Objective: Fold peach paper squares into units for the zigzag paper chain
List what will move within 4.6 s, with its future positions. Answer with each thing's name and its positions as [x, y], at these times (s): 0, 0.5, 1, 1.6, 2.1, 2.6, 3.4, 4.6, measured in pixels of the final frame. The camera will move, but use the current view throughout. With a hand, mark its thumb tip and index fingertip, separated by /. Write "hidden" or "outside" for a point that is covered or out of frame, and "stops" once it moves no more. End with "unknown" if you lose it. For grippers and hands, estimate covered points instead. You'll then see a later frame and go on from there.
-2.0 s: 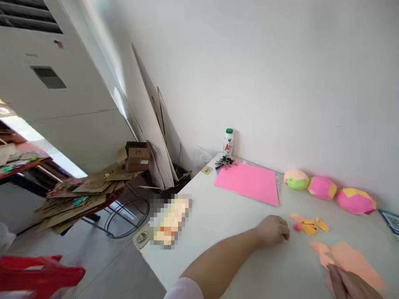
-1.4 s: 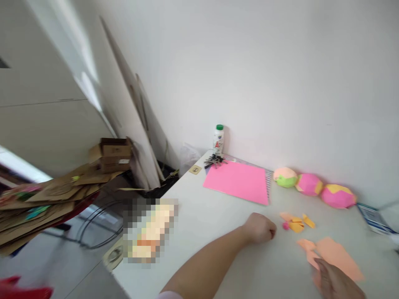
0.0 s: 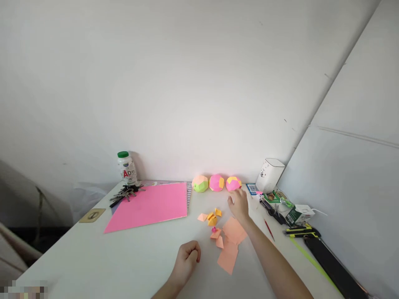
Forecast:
pink and yellow paper ball: [234, 184] [231, 187] outside outside [197, 279] [193, 295] outside outside
thin red paintbrush: [269, 229] [269, 229] [270, 229] [211, 229] [151, 228] [107, 269] outside outside
left hand: [195, 256]/[197, 261] [196, 251]/[199, 255] outside/[215, 273] outside/[213, 281] outside/[195, 254] outside/[203, 253] outside/[216, 292] outside/[212, 291]
right hand: [231, 197]/[229, 193] [230, 196]/[236, 182] [265, 245]/[265, 248] [266, 253]/[269, 261] [184, 225]/[184, 225] [117, 274]/[121, 271] outside [235, 298]/outside

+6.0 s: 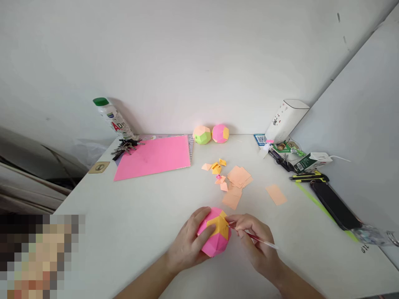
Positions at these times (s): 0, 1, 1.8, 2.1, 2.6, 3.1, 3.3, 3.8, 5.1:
pink and yellow paper ball: [214, 233] [235, 151] [242, 135] stops
thin red paintbrush: [252, 237] [251, 133] hidden hidden hidden [316, 216] stops
large pink paper sheet: [155, 156] [155, 156] [155, 156] [155, 156] [155, 156] [153, 155] [157, 160] [161, 182] [150, 179]
bunch of black clips: [126, 147] [126, 147] [126, 147] [126, 147] [126, 147] [126, 147] [127, 147] [136, 154] [128, 153]
stack of peach paper squares: [239, 177] [239, 177] [239, 177] [239, 177] [239, 177] [242, 179] [246, 179] [255, 176] [280, 189]
left hand: [217, 241]/[218, 226] [206, 216]/[197, 199] [204, 212]/[204, 195] [203, 211]/[205, 195] [204, 212]/[206, 196] [191, 169]/[182, 154] [196, 178]/[186, 164] [199, 208]/[190, 192] [186, 194]/[168, 182]
right hand: [241, 229]/[238, 236] [232, 155]/[238, 139] [239, 141]/[248, 129] [242, 143]/[249, 127] [281, 191]/[279, 184] [217, 219]/[210, 199] [219, 200]/[216, 184] [232, 186]/[229, 184] [215, 171]/[216, 161]

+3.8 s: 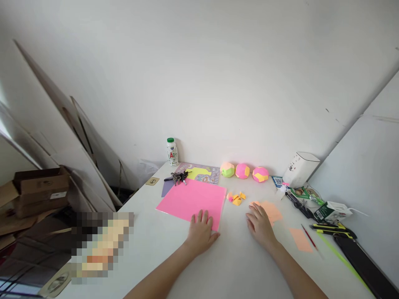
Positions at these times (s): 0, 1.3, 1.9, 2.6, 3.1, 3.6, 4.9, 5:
large pink paper sheet: [193, 202] [188, 197] [189, 197] [193, 177] stops
bunch of black clips: [178, 178] [175, 176] [175, 176] [175, 170] stops
stack of peach paper squares: [269, 212] [292, 228] [292, 228] [292, 228] [273, 235] [281, 241] [274, 238] [276, 240]
small pink folded paper: [239, 207] [239, 207] [239, 207] [239, 207] [239, 207] [244, 222] hidden hidden
left hand: [218, 232]/[211, 217] [208, 217]/[195, 204] [221, 259]/[230, 247] [191, 192]/[196, 192] [217, 250]/[220, 234] [220, 249]/[222, 230] [263, 265]/[251, 252] [255, 249]/[252, 234]
right hand: [248, 218]/[245, 217] [234, 203]/[235, 194] [226, 260]/[223, 253] [290, 258]/[284, 260] [272, 241]/[275, 227] [247, 227]/[251, 211] [279, 247]/[271, 247] [303, 243]/[294, 238]

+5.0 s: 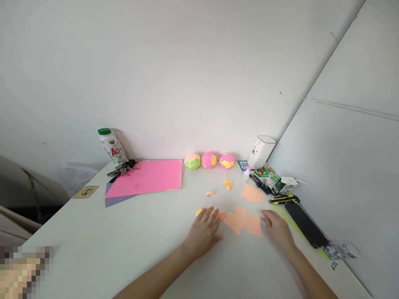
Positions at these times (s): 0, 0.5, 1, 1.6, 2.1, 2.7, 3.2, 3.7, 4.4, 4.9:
stack of peach paper squares: [243, 221] [243, 221] [242, 249] [231, 256] [231, 256] [231, 256] [231, 256] [231, 256] [231, 256] [233, 261]
peach paper square: [253, 225] [253, 225] [253, 225] [253, 225] [253, 225] [253, 225] [253, 225] [253, 225] [253, 225] [248, 234]
small peach paper square: hidden hidden hidden hidden [215, 227] [216, 228] [221, 222] [213, 206] [163, 180] [163, 180]
folded peach paper unit: [222, 217] [222, 217] [216, 238] hidden hidden hidden hidden hidden hidden hidden
folded orange paper unit: [228, 184] [228, 184] [228, 184] [228, 184] [209, 191] [186, 200] stops
folded orange paper unit: [198, 213] [185, 206] [175, 201] stops
left hand: [223, 237]/[220, 224] [208, 220]/[215, 212] [219, 298]/[225, 255] [216, 254]/[221, 235] [191, 209]/[186, 192] [190, 207]/[181, 192] [180, 202]/[178, 193] [182, 202]/[180, 193] [180, 203]/[177, 195] [212, 261]/[218, 259]
right hand: [265, 219]/[257, 216] [238, 199]/[239, 192] [247, 230]/[246, 224] [232, 210]/[231, 202] [190, 193]/[187, 194] [219, 232]/[220, 221] [224, 219]/[225, 215] [211, 199]/[220, 205] [203, 212]/[200, 208] [235, 252]/[223, 240]

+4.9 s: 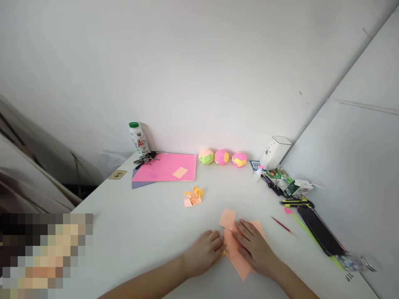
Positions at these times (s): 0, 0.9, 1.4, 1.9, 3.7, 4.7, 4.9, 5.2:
stack of peach paper squares: [241, 252] [230, 234] stops
folded peach paper unit: hidden [200, 207] [199, 213] [200, 216] [200, 223] [194, 218] stops
folded orange paper unit: [225, 252] [182, 205] stops
left hand: [221, 249]/[226, 248] [173, 204]/[177, 193] [190, 218]/[200, 214] [191, 219]/[198, 215] [194, 227]/[196, 223] [192, 215]/[187, 228] [192, 215]/[186, 227] [190, 213]/[186, 225]
right hand: [242, 245]/[231, 232] [205, 211]/[202, 211] [204, 208]/[201, 211] [201, 212]/[204, 216] [145, 295]/[143, 245] [197, 214]/[193, 217] [197, 212]/[194, 216] [197, 212]/[196, 212]

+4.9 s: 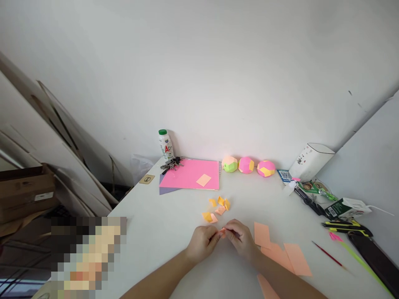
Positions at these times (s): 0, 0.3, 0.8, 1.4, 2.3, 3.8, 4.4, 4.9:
folded orange paper unit: [207, 217] [207, 217] [208, 216] [208, 218] [230, 233] [222, 226] [221, 231] [221, 231]
left hand: [220, 231]/[214, 244] [218, 229]/[214, 242] [207, 220]/[210, 224] [202, 216]/[210, 210] [219, 242]/[230, 234] [219, 239]/[218, 243] [211, 222]/[213, 209] [213, 220]/[215, 222]
right hand: [227, 229]/[222, 233] [227, 229]/[224, 228] [225, 231]/[223, 232] [227, 234]/[221, 231] [224, 237]/[223, 233] [227, 225]/[223, 222] [227, 224]/[235, 237] [227, 225]/[225, 231]

